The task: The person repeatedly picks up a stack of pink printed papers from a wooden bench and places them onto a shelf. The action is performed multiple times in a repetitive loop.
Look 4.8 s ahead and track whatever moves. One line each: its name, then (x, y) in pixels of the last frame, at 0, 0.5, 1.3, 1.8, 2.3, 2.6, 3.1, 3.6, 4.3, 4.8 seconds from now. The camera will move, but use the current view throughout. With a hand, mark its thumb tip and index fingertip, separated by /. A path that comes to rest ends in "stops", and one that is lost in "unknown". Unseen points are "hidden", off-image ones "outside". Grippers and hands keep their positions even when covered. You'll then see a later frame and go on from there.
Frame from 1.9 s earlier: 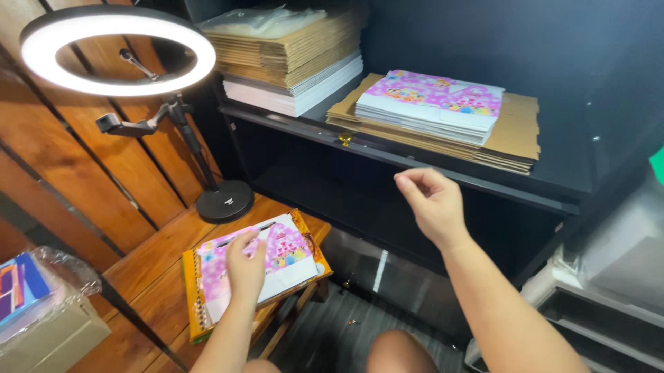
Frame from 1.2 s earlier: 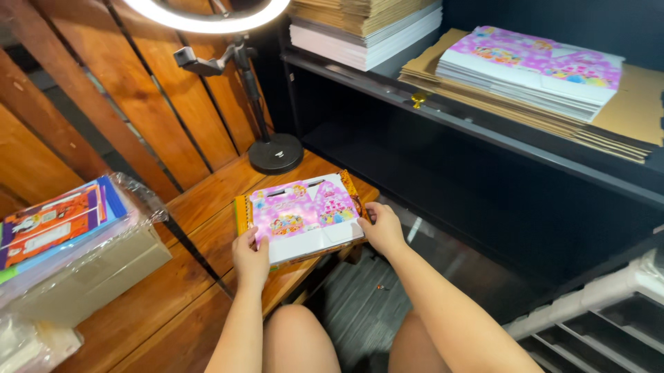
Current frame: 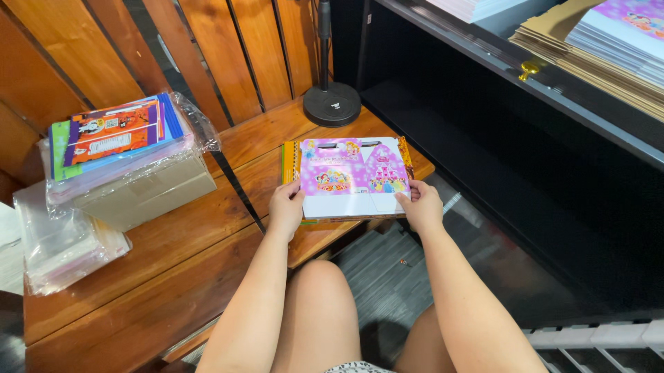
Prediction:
pink princess-print flat paper box: (354, 177) (354, 176) (355, 177) (355, 176) (355, 177) (356, 177) (360, 167) (431, 98) outside outside
left hand: (303, 191)/(300, 180) (304, 192)/(299, 177) (302, 192)/(302, 180) (305, 192)/(303, 180) (303, 192)/(302, 180) (305, 193)/(304, 181) (305, 185)/(302, 174) (360, 150)/(329, 113) outside (651, 0)/outside
right hand: (398, 195)/(411, 183) (397, 196)/(414, 183) (399, 195)/(409, 187) (400, 194)/(410, 186) (400, 195)/(410, 186) (408, 189)/(411, 182) (411, 190)/(411, 174) (537, 158)/(537, 129) outside outside

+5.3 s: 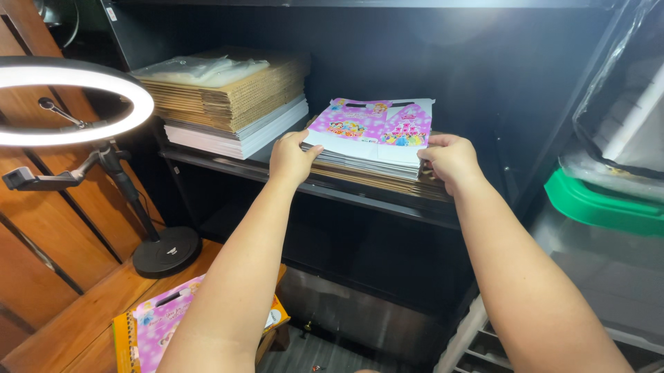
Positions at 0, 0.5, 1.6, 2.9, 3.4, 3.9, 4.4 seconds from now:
pink princess-print flat paper box: (371, 128) (369, 135) (355, 137) stops
pink princess-print flat paper box: (166, 316) (166, 316) (166, 316) (196, 323) (191, 324) (187, 324) (186, 325)
left hand: (322, 148)/(307, 133) (319, 150)/(306, 140) (303, 149)/(286, 128) (160, 362)/(136, 349) (162, 363)/(134, 354) (147, 363)/(130, 351) (140, 368)/(133, 355)
right hand: (414, 155)/(420, 143) (417, 161)/(423, 152) (429, 139)/(448, 128) (259, 313)/(265, 294) (253, 318)/(262, 297) (253, 319)/(263, 299) (254, 320)/(265, 302)

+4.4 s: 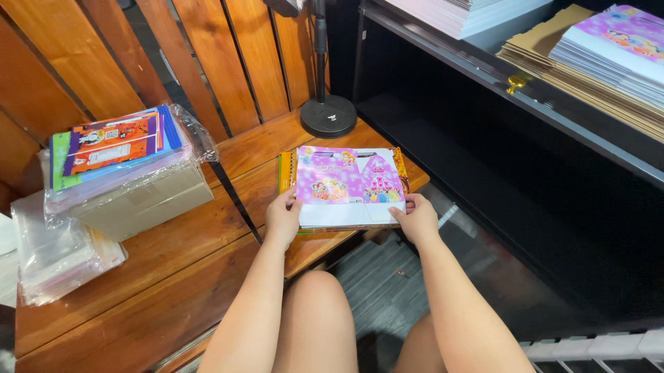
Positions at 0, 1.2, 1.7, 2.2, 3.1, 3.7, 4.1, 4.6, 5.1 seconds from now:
pink princess-print flat paper box: (350, 186) (353, 188) (356, 184) (376, 132) outside outside outside outside outside
left hand: (301, 201)/(297, 189) (302, 203)/(299, 190) (302, 198)/(301, 188) (317, 163)/(300, 144) (590, 19)/outside (601, 19)/outside (588, 36)/(571, 15) (592, 44)/(570, 25) (580, 46)/(560, 34)
right hand: (391, 211)/(404, 200) (401, 204)/(407, 196) (406, 202)/(411, 186) (437, 173)/(448, 148) outside outside outside outside outside

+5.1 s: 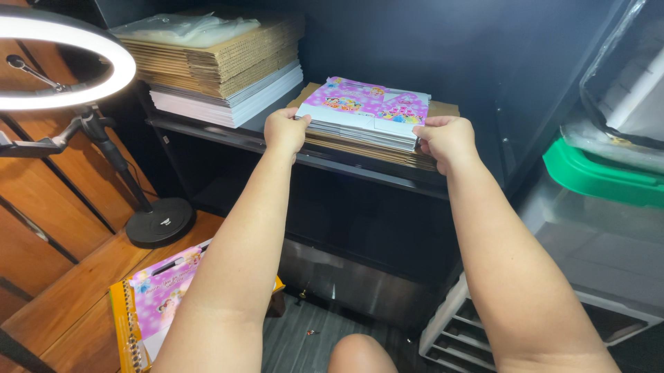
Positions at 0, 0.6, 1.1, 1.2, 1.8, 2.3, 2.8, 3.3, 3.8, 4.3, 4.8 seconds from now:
pink princess-print flat paper box: (365, 107) (336, 120) stops
pink princess-print flat paper box: (166, 290) (166, 290) (191, 295) (191, 293) (183, 297) (181, 298) (173, 299) (178, 300) (183, 301) stops
left hand: (311, 118)/(298, 113) (214, 220)/(208, 211) (153, 325)/(142, 314) (154, 329)/(140, 319) (158, 332)/(132, 325) (153, 332)/(131, 326) (143, 331)/(126, 321) (142, 334)/(124, 322) stops
right hand: (413, 130)/(426, 124) (346, 180)/(346, 172) (261, 275)/(266, 262) (254, 284)/(263, 265) (245, 293)/(258, 269) (247, 293)/(258, 270) (249, 284)/(252, 267) (252, 286)/(255, 271) stops

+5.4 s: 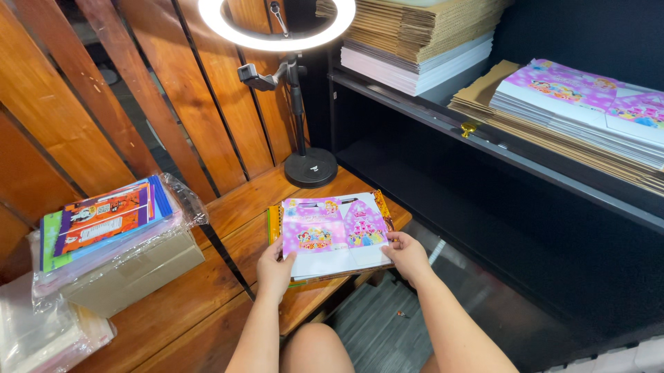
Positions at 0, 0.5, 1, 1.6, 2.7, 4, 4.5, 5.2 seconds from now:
pink princess-print flat paper box: (336, 235) (335, 235) (331, 216) (458, 101) (568, 82) (564, 91) (559, 89) (559, 89)
pink princess-print flat paper box: hidden hidden (330, 223) (330, 223) (330, 223) (330, 223) (330, 223) (339, 236)
left hand: (294, 254)/(279, 237) (293, 253)/(280, 238) (292, 239)/(275, 225) (432, 154)/(388, 103) (525, 86)/(507, 61) (527, 97)/(507, 82) (499, 106)/(484, 82) (296, 247)/(290, 238)
right hand: (383, 248)/(386, 236) (384, 247)/(386, 235) (395, 229)/(391, 216) (597, 148)/(609, 122) outside outside outside (418, 217)/(421, 211)

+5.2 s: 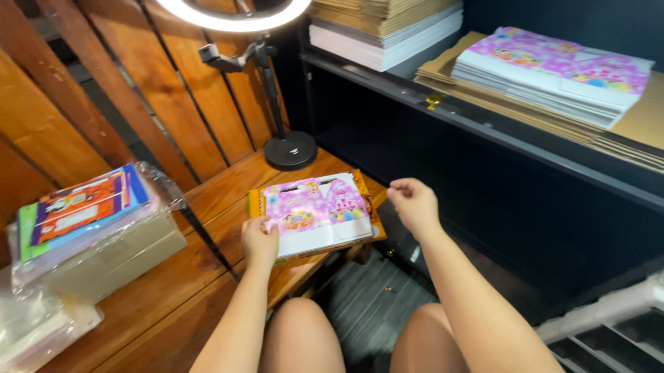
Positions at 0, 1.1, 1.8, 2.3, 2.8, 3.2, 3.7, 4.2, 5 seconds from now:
pink princess-print flat paper box: (316, 214) (307, 209) (307, 211) (303, 210) (304, 212) (304, 212) (306, 211) (306, 175) outside
left hand: (276, 227)/(269, 218) (276, 232)/(264, 220) (275, 236)/(264, 222) (272, 236)/(262, 222) (270, 237)/(260, 223) (271, 238)/(260, 223) (271, 235)/(261, 223) (268, 208)/(248, 196) (464, 54)/(430, 28)
right hand: (389, 191)/(392, 185) (353, 226)/(367, 211) (353, 229)/(367, 213) (360, 222)/(363, 209) (360, 222)/(364, 211) (361, 222)/(365, 212) (362, 220)/(365, 209) (369, 193)/(372, 176) (636, 79)/(659, 54)

